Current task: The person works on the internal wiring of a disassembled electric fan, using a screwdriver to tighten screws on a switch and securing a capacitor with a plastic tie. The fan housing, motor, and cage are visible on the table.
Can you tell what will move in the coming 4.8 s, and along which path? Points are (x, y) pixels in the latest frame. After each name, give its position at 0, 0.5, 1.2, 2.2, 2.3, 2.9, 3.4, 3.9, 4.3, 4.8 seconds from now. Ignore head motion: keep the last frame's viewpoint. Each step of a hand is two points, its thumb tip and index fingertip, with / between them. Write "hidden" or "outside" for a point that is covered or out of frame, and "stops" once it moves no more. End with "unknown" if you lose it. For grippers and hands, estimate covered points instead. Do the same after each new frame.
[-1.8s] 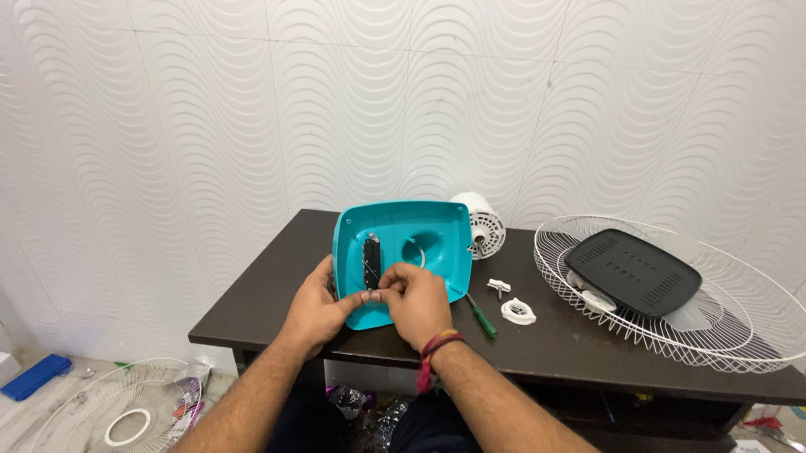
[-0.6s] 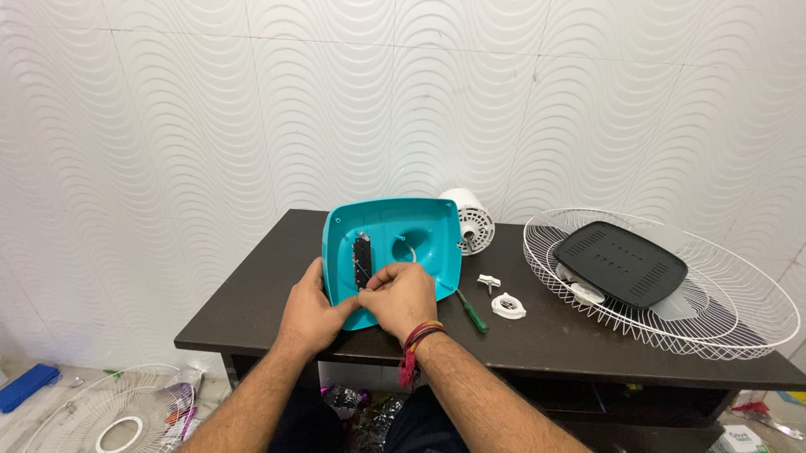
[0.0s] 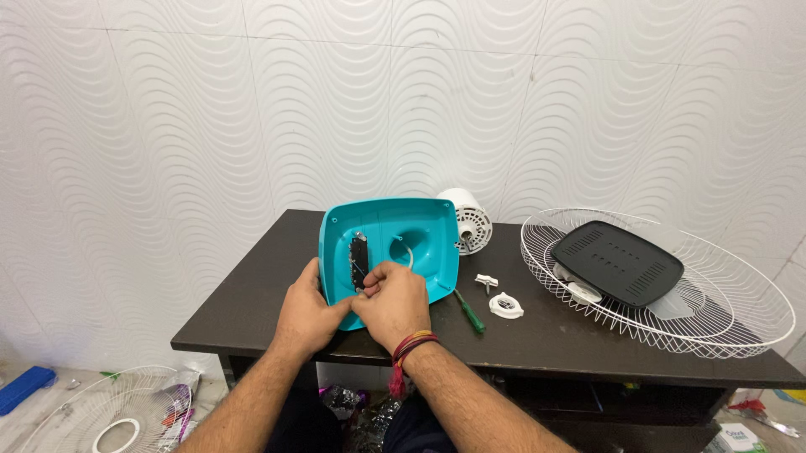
right hand: (357, 300)/(369, 288) (361, 299)/(363, 285) (362, 301)/(359, 297) (504, 296)/(497, 295) (509, 297)/(502, 296) (503, 300)/(508, 301) (501, 267)/(493, 274) (374, 295)/(370, 294) (368, 304)/(365, 299) (365, 301)/(362, 296)

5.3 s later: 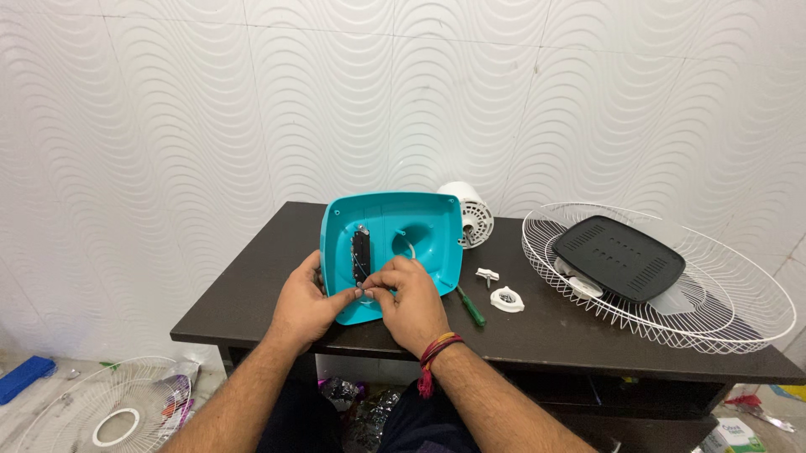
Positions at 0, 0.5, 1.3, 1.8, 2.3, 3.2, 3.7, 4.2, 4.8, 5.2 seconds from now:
green-handled screwdriver: (472, 307) (472, 307) (472, 307) (472, 307) (472, 307) (467, 301) (464, 298) (406, 307) (399, 313) (401, 313)
right hand: (369, 292)/(366, 290) (368, 292)/(364, 288) (363, 290)/(366, 287) (363, 292)/(365, 290) (366, 292)/(375, 285) (419, 270)/(410, 263) (460, 307)/(465, 287) (402, 310)/(394, 296) (394, 322)/(384, 301) (392, 322)/(387, 305)

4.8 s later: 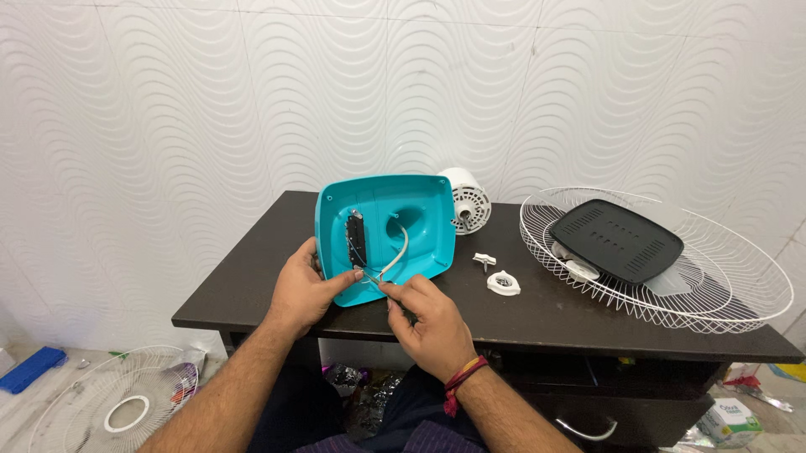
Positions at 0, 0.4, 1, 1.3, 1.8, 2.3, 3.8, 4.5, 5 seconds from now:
green-handled screwdriver: (393, 297) (394, 297) (373, 275) (377, 278) (376, 275) (375, 281) (374, 274) (381, 277) (382, 283)
right hand: (391, 307)/(380, 286) (388, 306)/(383, 290) (375, 282)/(392, 283) (382, 291)/(388, 284) (382, 285)/(389, 275) (379, 287)/(389, 281) (382, 274)/(395, 273) (379, 284)/(393, 280) (378, 283)/(390, 279)

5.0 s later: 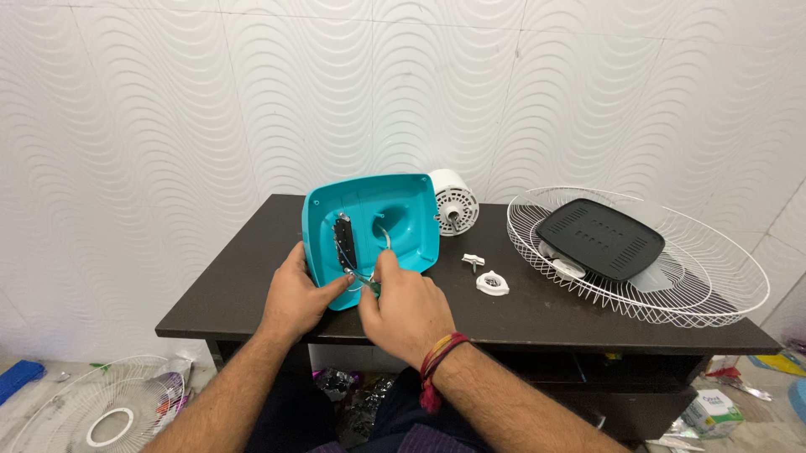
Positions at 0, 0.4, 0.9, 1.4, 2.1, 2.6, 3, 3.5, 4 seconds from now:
green-handled screwdriver: (374, 287) (368, 282) (369, 280) (364, 281) (367, 286) (360, 281) (410, 271) (443, 266) (443, 276)
left hand: (351, 278)/(331, 252) (350, 278)/(331, 250) (351, 278)/(331, 251) (350, 280)/(332, 252) (350, 279)/(331, 253) (347, 283)/(328, 258) (347, 281)/(331, 250) (335, 271)/(323, 252) (332, 271)/(321, 253)
right hand: (369, 287)/(382, 282) (375, 279)/(387, 283) (372, 290)/(385, 285) (375, 280)/(388, 279) (369, 291)/(380, 287) (366, 289)/(380, 293) (403, 268)/(402, 265) (448, 283)/(442, 272) (443, 288)/(443, 269)

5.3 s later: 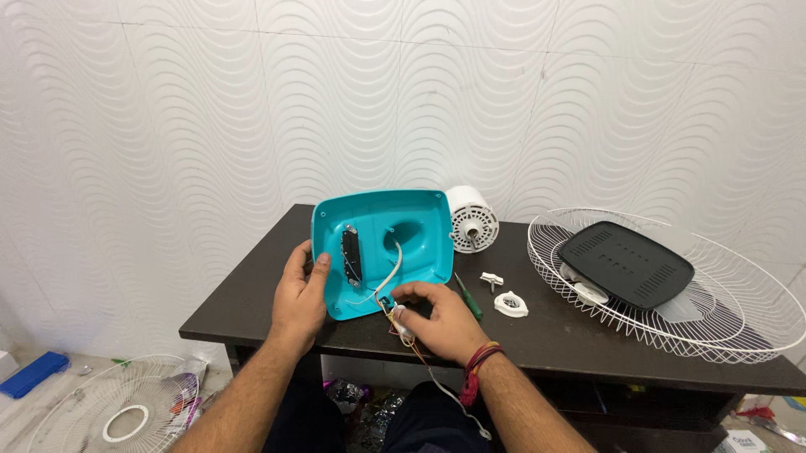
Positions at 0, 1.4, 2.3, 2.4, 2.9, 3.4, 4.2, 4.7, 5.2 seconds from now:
white cylindrical capacitor with wires: (403, 321) (431, 267) (409, 250) (413, 254) (407, 265) (402, 276) (396, 283) stops
left hand: (325, 255)/(323, 242) (323, 270)/(319, 236) (361, 295)/(352, 283) (358, 284)/(332, 268) (350, 263)/(316, 241) (365, 288)/(323, 265) (369, 289)/(326, 265) (361, 298)/(348, 265) (377, 288)/(376, 276)
right hand: (399, 312)/(393, 296) (420, 270)/(427, 244) (408, 254)/(404, 235) (411, 256)/(404, 238) (403, 259)/(389, 249) (391, 283)/(406, 242) (388, 285)/(412, 259) (397, 290)/(415, 273) (392, 290)/(411, 278)

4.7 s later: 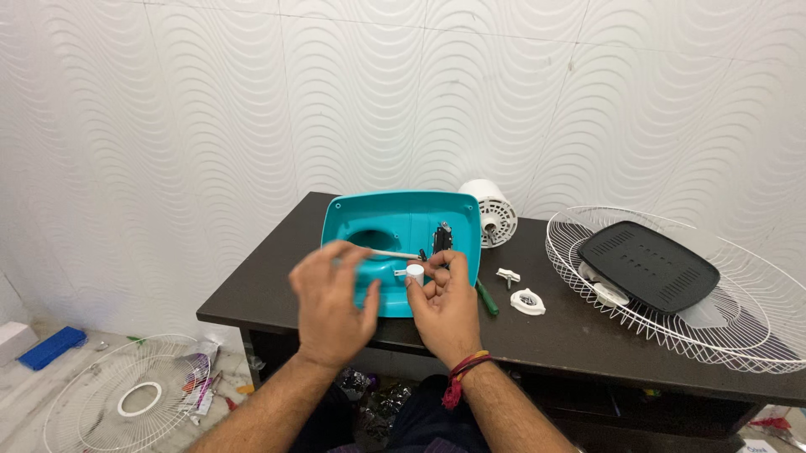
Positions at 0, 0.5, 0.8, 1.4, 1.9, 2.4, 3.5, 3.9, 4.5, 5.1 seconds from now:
left hand: (374, 284)/(363, 251) (390, 276)/(389, 263) stops
right hand: (410, 278)/(429, 262) (405, 278)/(425, 267) (401, 276)/(421, 261) (402, 274)/(417, 265) (404, 274)/(411, 267) (400, 277)/(407, 272) (400, 277)/(408, 268) (419, 276)/(424, 268) (536, 298)/(532, 293) (525, 299)/(528, 302)

